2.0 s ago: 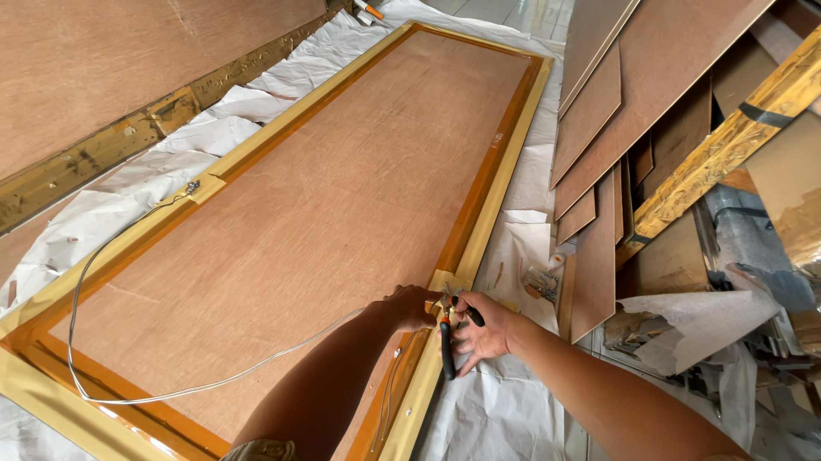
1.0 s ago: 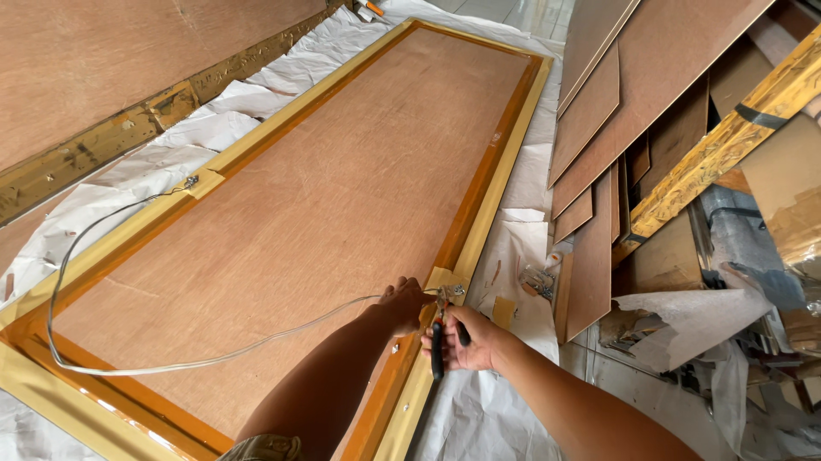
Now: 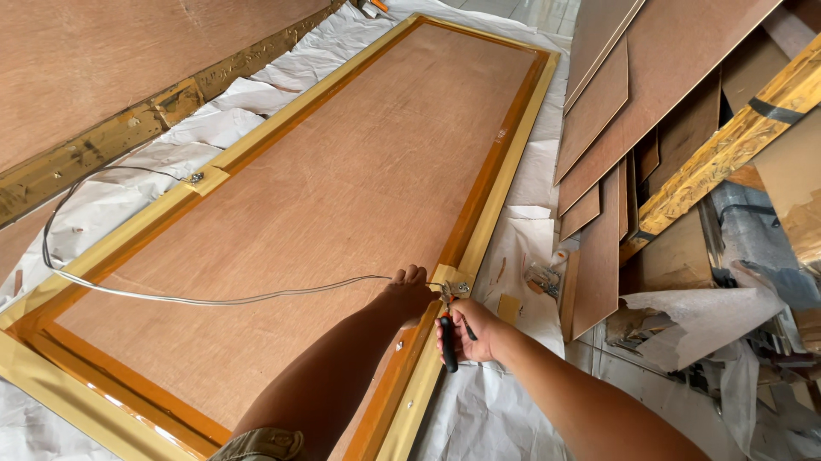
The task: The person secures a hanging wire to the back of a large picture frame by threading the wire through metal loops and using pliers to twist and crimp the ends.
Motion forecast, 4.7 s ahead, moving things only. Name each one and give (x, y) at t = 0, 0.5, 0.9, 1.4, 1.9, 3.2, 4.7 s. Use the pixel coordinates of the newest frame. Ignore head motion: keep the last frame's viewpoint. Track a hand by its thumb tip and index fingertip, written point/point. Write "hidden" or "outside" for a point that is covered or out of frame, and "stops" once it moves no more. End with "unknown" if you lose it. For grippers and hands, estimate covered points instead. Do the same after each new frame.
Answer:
pliers with black and orange handles: (449, 325) (444, 325) (446, 324) (512, 337) (504, 352) stops
silver hanging wire: (148, 297) (146, 296) (150, 305) (164, 274) (158, 283) (187, 367) (204, 378)
left hand: (432, 305)/(436, 300) (430, 305)/(436, 299) (429, 305)/(435, 298) (422, 301)/(430, 296) (421, 308)/(437, 297) (421, 312)/(421, 296) (453, 307)/(444, 282)
right hand: (450, 323)/(433, 324) (452, 322)/(428, 325) (447, 321)/(431, 323) (515, 346)/(507, 349) (462, 299)/(469, 294) (426, 264)/(417, 271) (544, 197)/(534, 204)

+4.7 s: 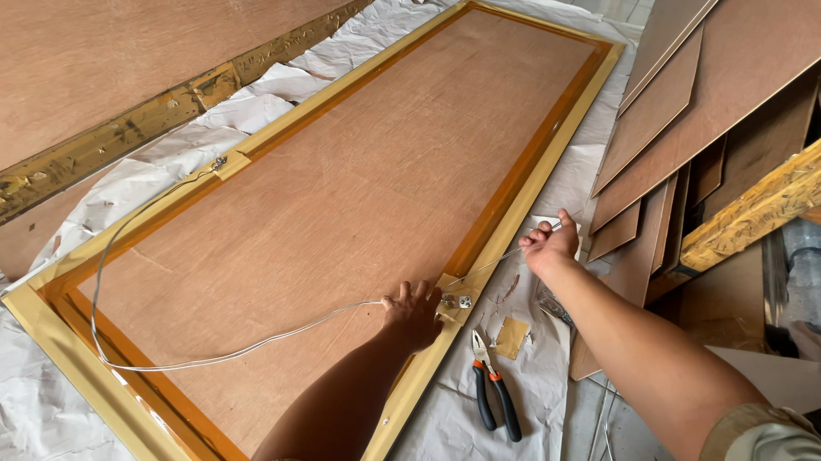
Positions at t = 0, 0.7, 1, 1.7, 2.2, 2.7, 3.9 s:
silver hanging wire: (180, 366) (177, 366) (181, 368) (178, 371) (170, 371) (145, 358) (135, 331)
left hand: (441, 326)/(437, 296) (450, 316)/(437, 297) (450, 311)/(435, 300) (423, 332)/(429, 291) (424, 327)/(429, 296) (422, 327)/(430, 299) (430, 321)/(432, 306)
right hand: (563, 215)/(551, 221) (574, 275)/(572, 287) (548, 279)/(571, 281) (568, 262)/(572, 257) (437, 294)/(421, 296) (470, 290)/(470, 295) (479, 293)/(474, 292)

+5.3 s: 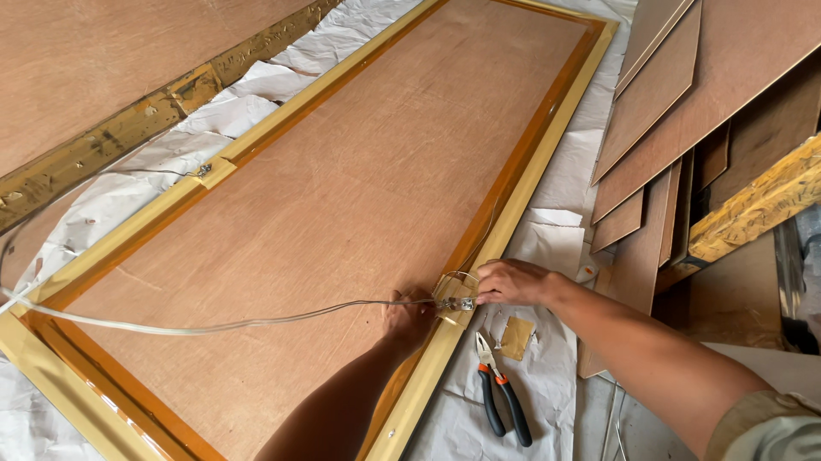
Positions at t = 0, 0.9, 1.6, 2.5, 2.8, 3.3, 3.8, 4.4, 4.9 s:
silver hanging wire: (122, 325) (125, 330) (120, 351) (136, 360) (133, 366) (158, 396) (157, 393) (143, 381) (135, 360)
left hand: (433, 309)/(432, 306) (430, 321)/(427, 319) (434, 321)/(429, 325) (429, 316)/(422, 327) (428, 322)/(421, 331) (418, 334)/(405, 341) (403, 331)/(387, 339) (396, 328)/(387, 339) (396, 317)/(392, 322)
right hand: (474, 303)/(485, 301) (471, 302)/(469, 292) (442, 286)/(442, 280) (473, 302)/(475, 289) (475, 309)/(480, 289) (457, 305)/(466, 294) (458, 298)/(472, 290) (457, 297)/(442, 275) (464, 303)/(450, 278)

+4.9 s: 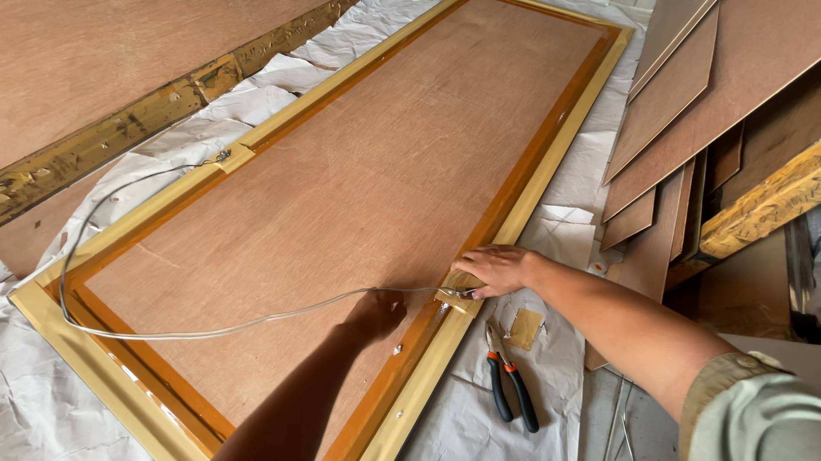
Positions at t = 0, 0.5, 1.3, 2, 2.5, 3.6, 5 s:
silver hanging wire: (154, 337) (154, 328) (161, 342) (175, 351) (177, 358) (188, 358) (169, 324)
left hand: (407, 309)/(403, 314) (446, 292)/(431, 298) (429, 300)/(420, 312) (422, 308)/(409, 319) (424, 305)/(407, 318) (457, 312)/(444, 296) (439, 302)/(436, 304)
right hand: (475, 297)/(462, 271) (484, 294)/(462, 266) (457, 297)/(446, 272) (462, 301)/(450, 271) (447, 293)/(451, 269) (465, 296)/(448, 278) (439, 288)/(444, 281)

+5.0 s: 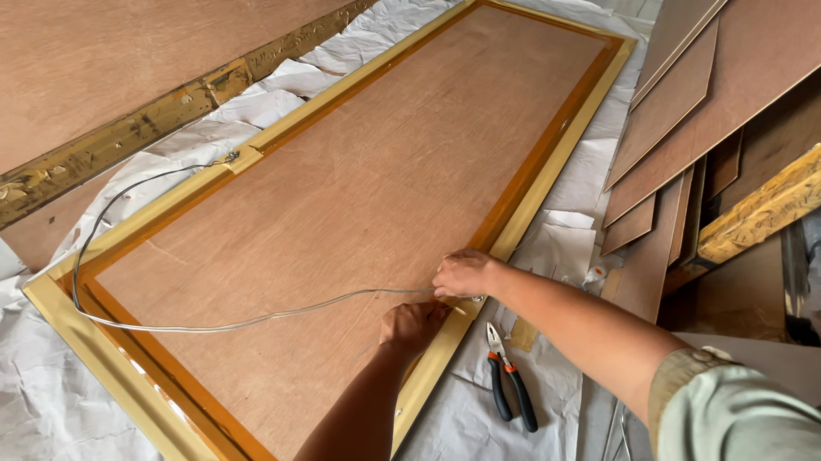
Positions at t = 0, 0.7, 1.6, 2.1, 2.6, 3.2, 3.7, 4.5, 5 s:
silver hanging wire: (167, 329) (309, 100) (395, 91) (281, 84) (231, 128) (149, 313) (340, 206) (267, 100) (140, 278)
left hand: (439, 310)/(436, 312) (424, 309)/(418, 320) (431, 291)/(419, 296) (433, 286)/(416, 284) (424, 303)/(413, 315) (420, 301)/(407, 313) (424, 301)/(409, 317) (415, 290)/(394, 300) (420, 292)/(393, 305)
right hand: (439, 296)/(444, 289) (445, 280)/(452, 289) (453, 266)/(462, 285) (457, 300)/(459, 286) (460, 307)/(463, 296) (445, 284)/(430, 297) (468, 285)/(435, 286) (466, 289)/(439, 286) (477, 370)/(506, 363)

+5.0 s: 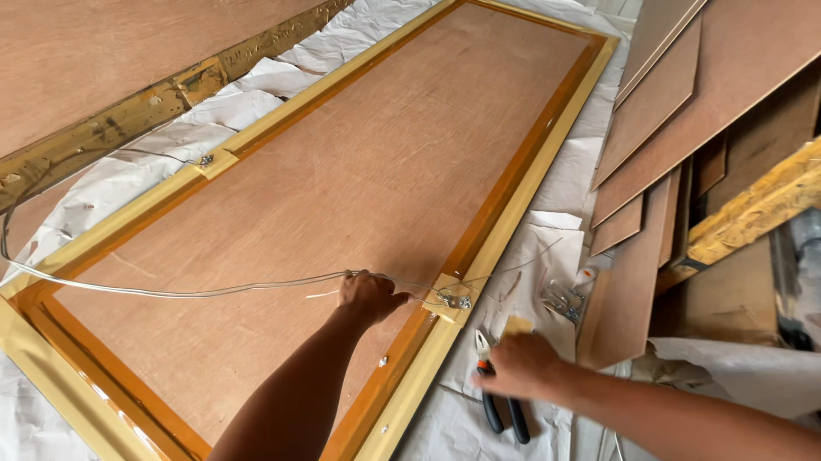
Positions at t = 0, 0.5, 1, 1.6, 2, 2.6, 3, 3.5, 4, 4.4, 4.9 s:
pliers with black and orange handles: (495, 382) (508, 378) (508, 304) (483, 296) (484, 300) (484, 322) (489, 278) (481, 299) (483, 339) (494, 306) (489, 342)
silver hanging wire: (115, 291) (126, 317) (134, 353) (123, 357) (125, 346) (148, 179) (122, 304) (121, 273) (241, 125) (195, 138) (122, 297)
left hand: (412, 296)/(384, 310) (397, 322)/(397, 337) (407, 331)/(405, 337) (404, 331)/(401, 343) (420, 325)/(399, 328) (430, 301)/(407, 307) (430, 305)/(409, 312) (427, 297)/(408, 306) (431, 285)/(413, 289) (430, 288)/(413, 293) (392, 304)/(379, 304)
right hand: (472, 373)/(500, 365) (500, 377)/(517, 392) (490, 304)/(508, 317) (487, 305)/(496, 301) (478, 309)/(494, 304) (473, 325)/(495, 343) (487, 283)/(492, 285) (480, 308)/(493, 315) (474, 338)/(481, 351) (485, 312)/(496, 318) (485, 340)/(498, 347)

